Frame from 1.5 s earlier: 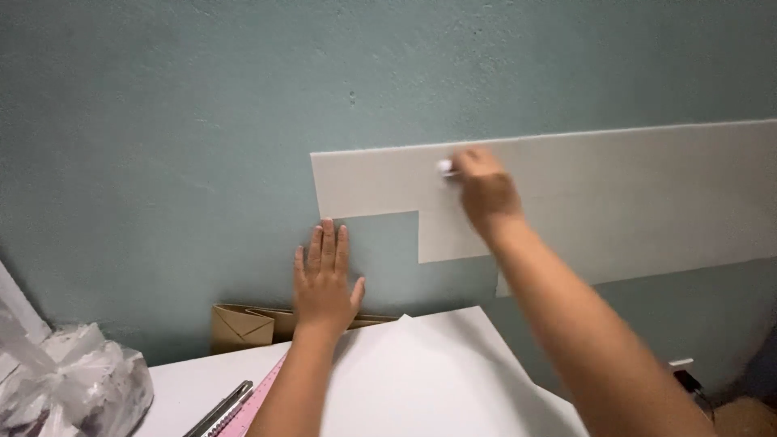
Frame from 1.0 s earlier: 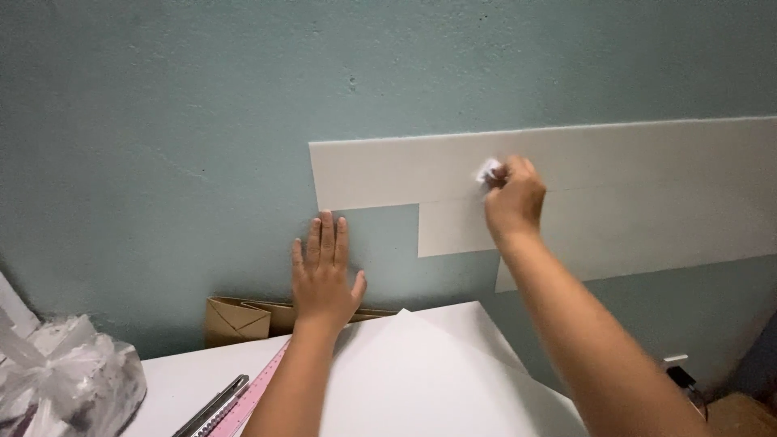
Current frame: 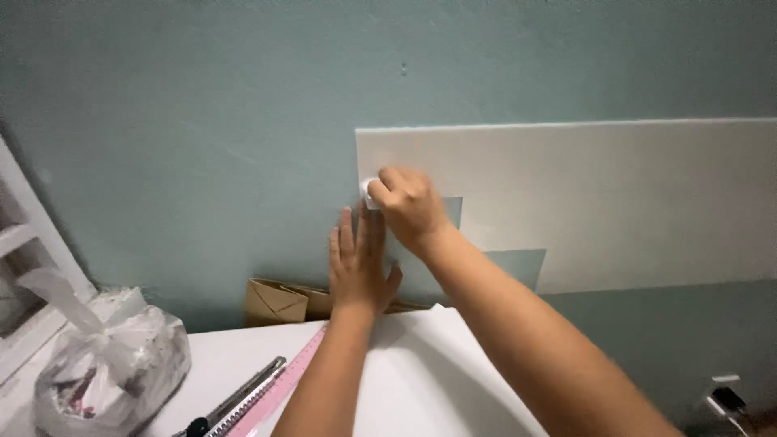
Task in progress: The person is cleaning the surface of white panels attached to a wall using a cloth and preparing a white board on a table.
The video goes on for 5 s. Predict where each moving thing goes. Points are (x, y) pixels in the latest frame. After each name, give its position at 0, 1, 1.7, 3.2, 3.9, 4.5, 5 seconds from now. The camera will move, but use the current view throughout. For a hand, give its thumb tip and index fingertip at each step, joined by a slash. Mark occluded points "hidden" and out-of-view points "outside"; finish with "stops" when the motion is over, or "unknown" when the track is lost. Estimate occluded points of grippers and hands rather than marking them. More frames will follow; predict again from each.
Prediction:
small crumpled white cloth: (368, 189) (369, 173) (374, 151) (490, 154) (548, 174) (551, 211) (548, 189)
right hand: (381, 180)/(383, 195) (389, 168)/(385, 182) (394, 150)/(388, 165) (510, 151)/(504, 164) (569, 173)/(566, 180) (569, 218)/(565, 220) (553, 203)/(556, 202)

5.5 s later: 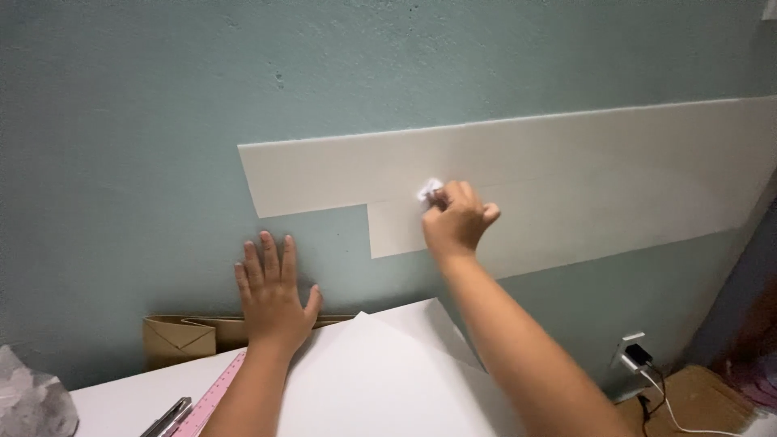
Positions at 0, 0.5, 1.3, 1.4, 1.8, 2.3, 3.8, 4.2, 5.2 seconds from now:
small crumpled white cloth: (430, 191) (383, 201) (550, 179) (547, 183) (539, 224) (514, 234) (511, 171) (450, 176) (466, 184)
right hand: (440, 202)/(437, 202) (404, 209)/(398, 210) (566, 199)/(562, 191) (564, 201)/(558, 194) (550, 239)/(545, 233) (523, 246)/(520, 243) (527, 179)/(521, 179) (460, 187)/(457, 185) (483, 181)/(479, 189)

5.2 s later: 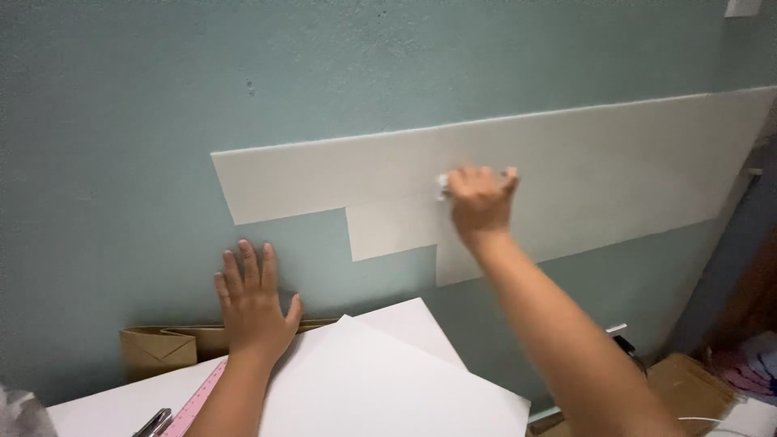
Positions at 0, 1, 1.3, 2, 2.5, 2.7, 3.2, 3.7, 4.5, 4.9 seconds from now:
small crumpled white cloth: (443, 187) (457, 124) (409, 172) (406, 173) (403, 150) (366, 174) (443, 154) (378, 175) (335, 194) (369, 162)
right hand: (459, 184)/(455, 191) (475, 137)/(463, 136) (438, 177)/(421, 183) (445, 184)/(422, 184) (424, 151)/(415, 155) (388, 172)/(380, 177) (456, 168)/(451, 162) (400, 172)/(394, 180) (356, 189)/(349, 199) (385, 168)/(380, 169)

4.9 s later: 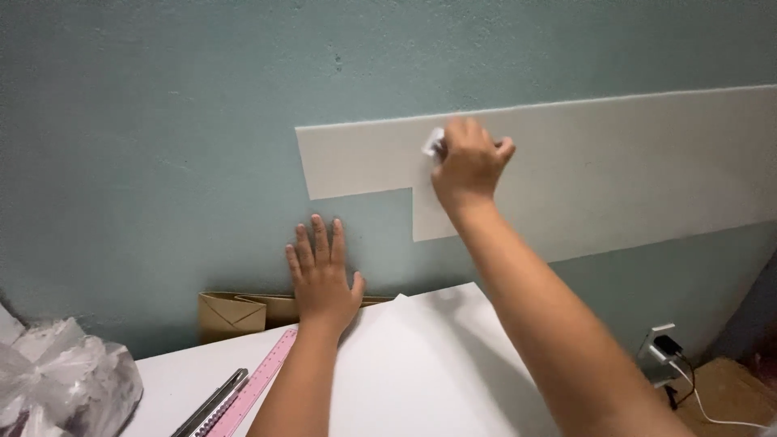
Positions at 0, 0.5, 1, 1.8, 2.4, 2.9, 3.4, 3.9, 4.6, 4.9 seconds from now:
small crumpled white cloth: (435, 143) (391, 192) (387, 136) (356, 188) (479, 138) (517, 135) (427, 148) (509, 137) (497, 141) (387, 176)
left hand: (355, 276)/(338, 225) (353, 275)/(338, 225) (354, 276)/(337, 224) (353, 278)/(335, 223) (352, 263)/(337, 221) (393, 209)/(380, 174) (405, 190)/(395, 144) (397, 189)/(393, 146) (408, 192)/(396, 148) (391, 199)/(392, 151)
right hand: (449, 150)/(445, 150) (412, 186)/(404, 196) (399, 147)/(397, 142) (378, 177)/(368, 176) (486, 149)/(492, 137) (520, 143)/(530, 136) (438, 157)/(435, 150) (523, 148)/(527, 133) (503, 152)/(508, 138) (393, 177)/(396, 161)

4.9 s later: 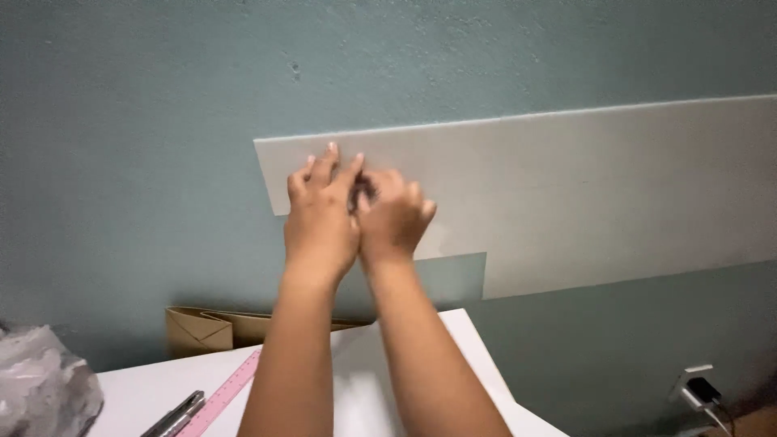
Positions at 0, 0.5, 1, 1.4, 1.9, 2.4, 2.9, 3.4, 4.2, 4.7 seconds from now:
small crumpled white cloth: (362, 192) (438, 158) (502, 169) (327, 347) (160, 398) hidden hidden hidden hidden outside
square white board: (370, 395) (370, 395) (370, 395) (370, 395) (370, 395) (370, 395) (370, 395) (370, 395) (370, 395) outside
left hand: (357, 217)/(359, 166) (307, 239)/(329, 185) (319, 254)/(327, 201) (332, 390)/(325, 323) (172, 399)/(173, 380) (155, 412)/(157, 397) (127, 426)/(139, 414) (137, 404)/(143, 398) outside outside
right hand: (369, 192)/(370, 176) (454, 162)/(453, 159) (510, 167)/(510, 161) (354, 331)/(349, 328) outside/(311, 436) outside/(323, 428) outside/(326, 428) outside/(326, 425) outside/(327, 423) (422, 352)/(460, 312)

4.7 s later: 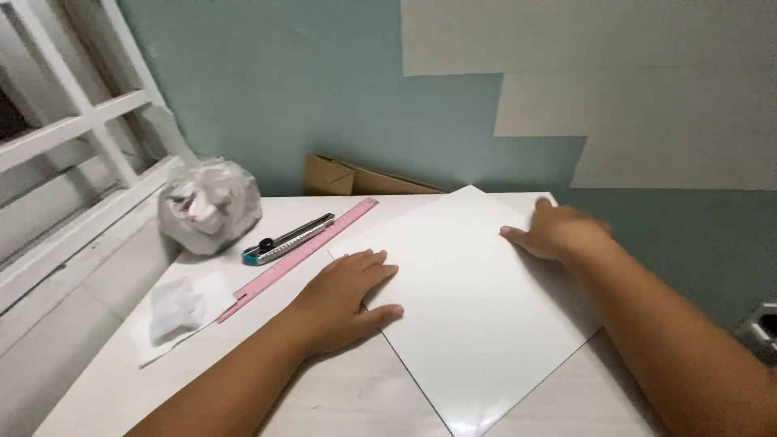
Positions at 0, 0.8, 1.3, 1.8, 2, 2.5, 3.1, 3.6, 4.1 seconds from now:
square white board: (471, 301) (450, 134) (404, 151) (400, 197) (407, 204) (400, 207) (393, 194) (364, 173) (330, 145)
left hand: (401, 306)/(395, 270) (291, 221)/(249, 165) (314, 218)/(318, 206) (316, 225)/(320, 200) (321, 231)/(326, 194) (320, 223)/(326, 208) (309, 218)/(315, 206) (281, 214)/(288, 189) (262, 202)/(258, 204)
right hand: (501, 225)/(541, 202) (583, 91)/(592, 133) (510, 157)/(503, 158) (502, 179)/(495, 177) (503, 182)/(497, 182) (509, 157)/(519, 127) (631, 37)/(602, 12) (532, 103)/(536, 80) (455, 174)/(449, 161)

